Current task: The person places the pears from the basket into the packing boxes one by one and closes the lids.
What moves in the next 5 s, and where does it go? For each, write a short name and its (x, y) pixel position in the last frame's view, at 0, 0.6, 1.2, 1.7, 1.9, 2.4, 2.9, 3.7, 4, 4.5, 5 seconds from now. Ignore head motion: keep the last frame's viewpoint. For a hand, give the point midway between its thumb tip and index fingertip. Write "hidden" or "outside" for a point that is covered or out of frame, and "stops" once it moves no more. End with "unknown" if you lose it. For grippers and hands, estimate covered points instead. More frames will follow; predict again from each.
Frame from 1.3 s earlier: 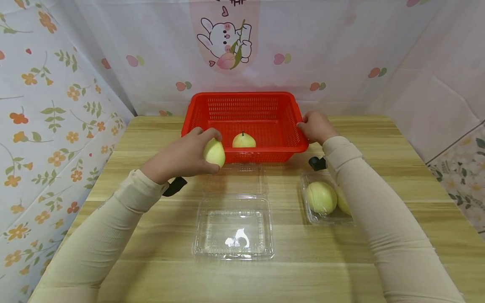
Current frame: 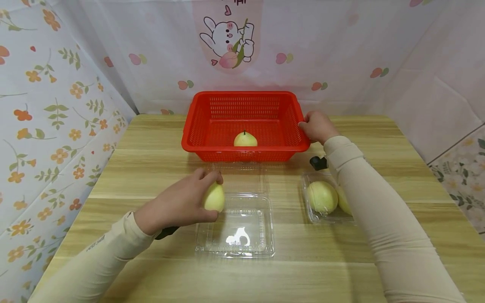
yellow-green pear: (212, 199) (218, 212) (220, 222) (222, 226) (221, 228) (220, 235) (223, 236) (241, 236) stops
left hand: (220, 201) (227, 215) (229, 223) (229, 228) (229, 230) (231, 235) (229, 231) (226, 221) (228, 208) (229, 186) (228, 166)

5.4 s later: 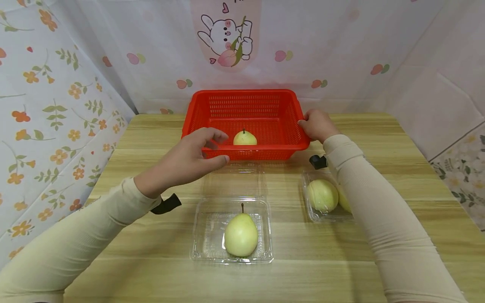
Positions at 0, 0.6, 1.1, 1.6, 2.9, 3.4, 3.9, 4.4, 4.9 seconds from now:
left hand: (229, 151) (231, 128) (237, 118) (239, 107) (249, 133) (255, 139) (253, 142) (252, 144) (254, 141)

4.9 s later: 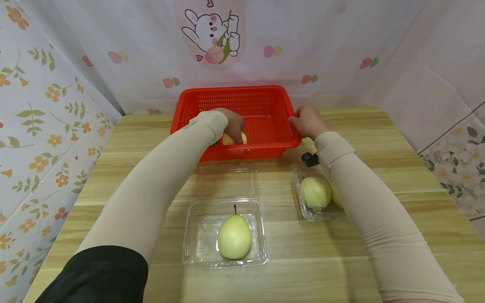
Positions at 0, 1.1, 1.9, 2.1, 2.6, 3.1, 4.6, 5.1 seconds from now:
yellow-green pear: (234, 138) (233, 129) (230, 125) (230, 123) (228, 121) (225, 120) (204, 134) (198, 142)
left hand: (245, 139) (242, 126) (239, 124) (240, 124) (238, 120) (237, 117) (211, 128) (206, 134)

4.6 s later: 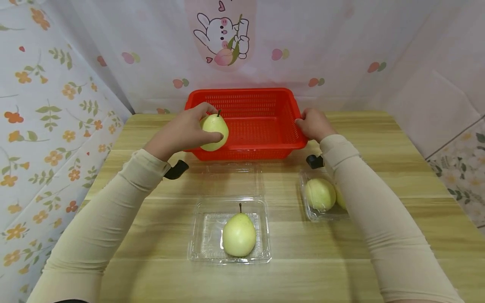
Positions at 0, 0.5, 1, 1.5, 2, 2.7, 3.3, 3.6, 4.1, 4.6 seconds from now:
yellow-green pear: (214, 133) (209, 140) (204, 152) (200, 165) (205, 185) (207, 207) (211, 216) (212, 217) (215, 223) (215, 223)
left hand: (220, 127) (215, 133) (210, 146) (207, 158) (212, 182) (215, 202) (218, 209) (220, 212) stops

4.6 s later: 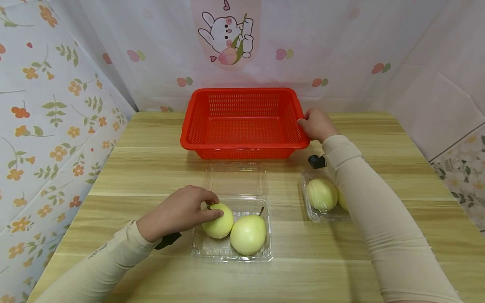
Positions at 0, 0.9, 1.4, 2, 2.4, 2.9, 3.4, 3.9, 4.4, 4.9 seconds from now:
left hand: (221, 213) (217, 203) (217, 202) (214, 198) (207, 192) (200, 180) (195, 188) (202, 188) (205, 190) (206, 192)
right hand: (304, 123) (304, 123) (304, 123) (303, 122) (307, 114) (313, 113) (300, 148) (272, 181) (266, 188) (268, 189)

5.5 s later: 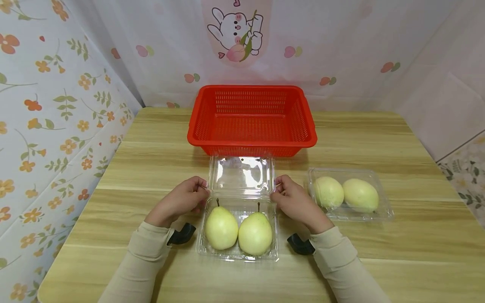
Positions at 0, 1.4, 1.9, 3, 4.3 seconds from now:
clear plastic clamshell box: (239, 218) (239, 223) (240, 219) (240, 210) (238, 206)
left hand: (210, 192) (208, 201) (208, 198) (208, 191) (206, 179)

